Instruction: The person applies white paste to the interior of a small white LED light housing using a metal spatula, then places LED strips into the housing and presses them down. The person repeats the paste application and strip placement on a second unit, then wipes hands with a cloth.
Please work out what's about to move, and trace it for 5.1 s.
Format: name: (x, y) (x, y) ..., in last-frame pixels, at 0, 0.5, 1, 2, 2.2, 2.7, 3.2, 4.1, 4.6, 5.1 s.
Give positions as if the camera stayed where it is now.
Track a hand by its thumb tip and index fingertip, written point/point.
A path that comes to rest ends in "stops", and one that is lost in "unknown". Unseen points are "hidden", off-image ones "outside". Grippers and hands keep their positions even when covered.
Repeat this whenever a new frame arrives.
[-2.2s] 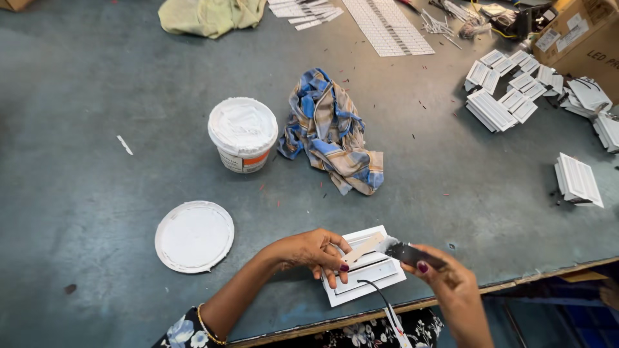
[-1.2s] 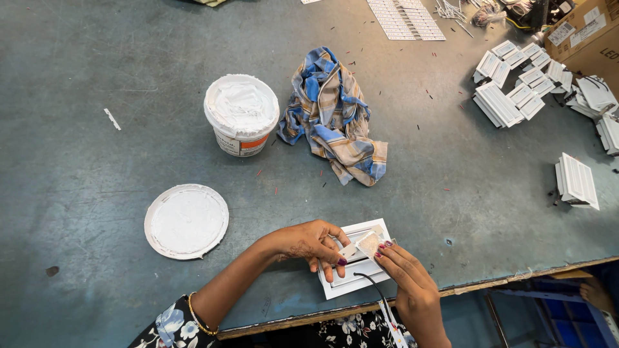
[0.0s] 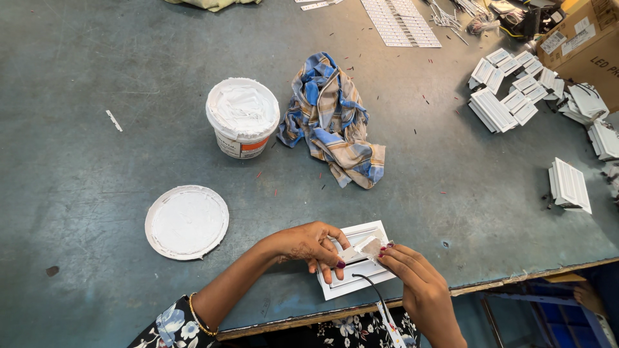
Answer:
metal spatula: (373, 248) (376, 246) (380, 245) (387, 244) (383, 239) (386, 247) (382, 243) (357, 258) (352, 258) (362, 264)
right hand: (402, 269)/(383, 253) (407, 268)/(387, 252) (413, 266)/(391, 248) (416, 263)/(398, 249) (411, 258)/(394, 243) (414, 267)/(397, 252) (409, 263)/(392, 248) (379, 283)/(366, 268) (375, 288)/(358, 270) (392, 281)/(374, 268)

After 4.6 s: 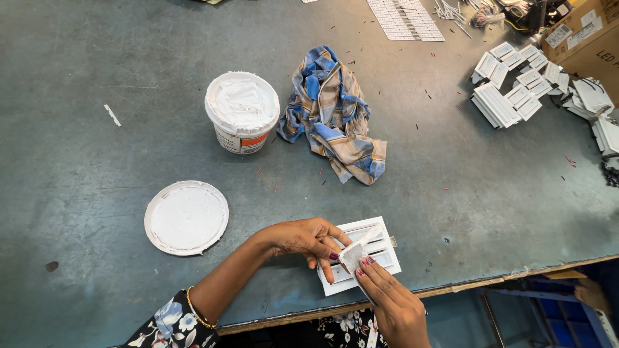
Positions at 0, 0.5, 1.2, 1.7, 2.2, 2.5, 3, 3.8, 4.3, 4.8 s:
metal spatula: (354, 257) (364, 264) (362, 257) (354, 261) (360, 261) (351, 264) (359, 261) (373, 249) (380, 242) (393, 245)
right hand: (377, 289)/(360, 271) (395, 282)/(377, 269) (393, 275)/(374, 261) (384, 276)/(368, 264) (392, 278)/(375, 266) (380, 283)/(364, 271) (388, 279)/(370, 267) (402, 266)/(384, 254) (409, 259)/(393, 246) (423, 263)/(405, 250)

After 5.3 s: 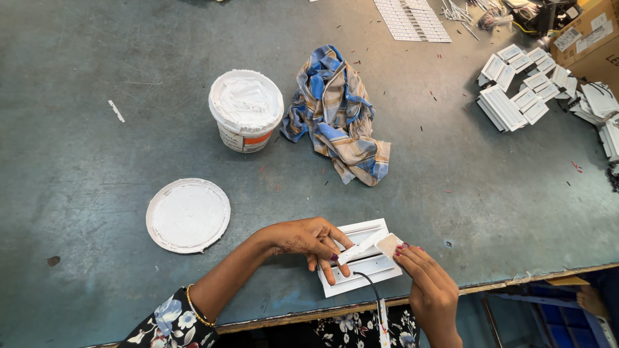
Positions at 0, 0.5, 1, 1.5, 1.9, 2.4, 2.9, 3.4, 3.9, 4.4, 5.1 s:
metal spatula: (390, 246) (379, 253) (369, 249) (359, 256) (360, 268) (355, 265) (373, 207) (238, 192) (230, 202) stops
white LED strip: (362, 246) (362, 248) (360, 249) (363, 244) (361, 247) (364, 246) (357, 248) (329, 250) (326, 233) (336, 233) (340, 221)
left hand: (334, 256)/(350, 243) (335, 257)/(350, 244) (334, 259)/(352, 248) (336, 258)/(352, 250) (336, 259)/(350, 250) (338, 258)/(351, 249) (331, 257)/(345, 246) (311, 262)/(330, 247) (306, 252)/(318, 241) (312, 249)/(323, 236) (311, 225)/(320, 221)
right hand: (417, 267)/(402, 252) (407, 274)/(391, 259) (396, 272)/(381, 258) (385, 279)/(371, 267) (384, 292)/(371, 279) (380, 292)/(367, 281) (389, 237)/(380, 217) (228, 192)/(233, 174) (293, 184)/(284, 164) (365, 225)/(350, 213) (369, 228)/(364, 228)

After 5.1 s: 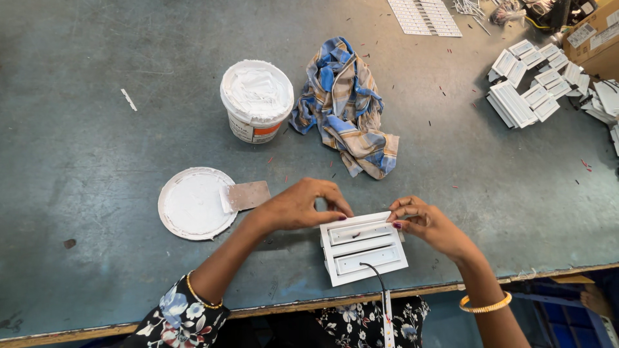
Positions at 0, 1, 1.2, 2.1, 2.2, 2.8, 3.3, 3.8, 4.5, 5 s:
white LED strip: (368, 218) (372, 229) (372, 231) (370, 232) (369, 232) (361, 236) (364, 234) stops
left hand: (341, 222)/(349, 218) (344, 232)/(343, 227) (345, 235)/(344, 231) (346, 245)/(341, 236) (346, 245)/(342, 235) (344, 250)/(340, 237) (342, 250)/(339, 237) stops
right hand: (396, 226)/(390, 226) (401, 226)/(393, 231) (401, 224)/(394, 231) (395, 227)/(400, 234) (395, 227)/(400, 231) (377, 242)/(360, 232) (376, 251)/(353, 238) (397, 240)/(378, 232) (412, 243)/(389, 225) (414, 244)/(392, 229)

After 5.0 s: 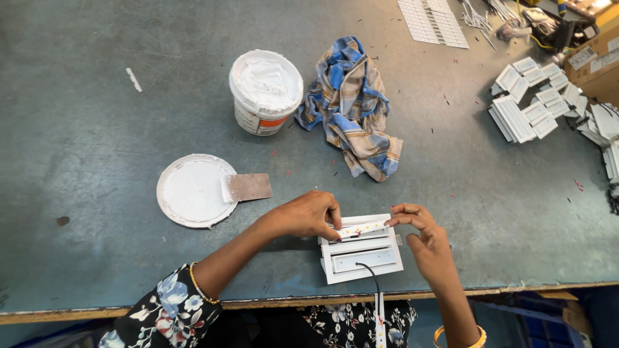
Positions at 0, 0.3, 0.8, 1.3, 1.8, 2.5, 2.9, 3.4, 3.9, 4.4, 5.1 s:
white LED strip: (363, 228) (354, 228) (349, 227) (353, 226) (360, 221) (361, 221) (361, 222) (367, 228) (406, 244) (416, 263) (415, 265)
white LED light housing: (360, 248) (360, 248) (360, 248) (360, 248) (360, 248) (360, 248) (360, 248) (360, 248) (360, 248) (358, 246) (364, 232)
blue and tan plaid cloth: (350, 107) (350, 107) (342, 104) (347, 110) (357, 128) stops
left hand: (335, 240)/(333, 229) (331, 238)/(328, 227) (323, 239)/(320, 228) (327, 237)/(325, 225) (332, 231)/(331, 221) (338, 228)/(334, 222) (337, 228)/(336, 222) (348, 233)/(353, 226) (382, 253)/(387, 246) (399, 274)/(402, 259) (426, 264)/(413, 263)
right hand: (410, 242)/(390, 226) (358, 208)/(324, 187) (333, 125)/(338, 84) (369, 130)/(364, 125) (388, 214)/(383, 208) (385, 222)/(382, 216) (380, 223)/(393, 214) (381, 230)/(394, 213) (430, 250)/(425, 243) (443, 268)/(435, 261) (433, 292)/(434, 286)

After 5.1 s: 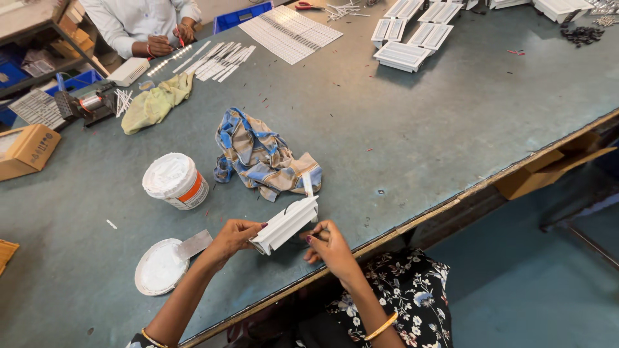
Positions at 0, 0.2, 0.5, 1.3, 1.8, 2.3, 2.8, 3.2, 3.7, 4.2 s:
white LED strip: (274, 227) (277, 227) (280, 227) (281, 238) (275, 240) (272, 249) (269, 252) (264, 249) (262, 245) (264, 230)
white LED light housing: (286, 225) (285, 225) (291, 240) (318, 271) (326, 278) (334, 287) (348, 298) (350, 296) (335, 284) (316, 258)
left hand: (266, 222)/(276, 226) (267, 224)/(276, 229) (267, 243)/(270, 241) (265, 259)/(271, 249) (261, 261)/(263, 249) (258, 270)/(262, 258) (251, 281)/(255, 262) (246, 279)/(250, 261) (249, 270)/(253, 260) (252, 248)/(258, 236)
right hand: (312, 238)/(316, 233) (298, 251)/(303, 243) (293, 264)/(292, 257) (310, 284)/(310, 276) (307, 277)/(305, 268) (316, 281)/(317, 274) (357, 267)/(349, 253) (360, 265)/(354, 255) (325, 273)/(331, 254) (311, 264)/(320, 242)

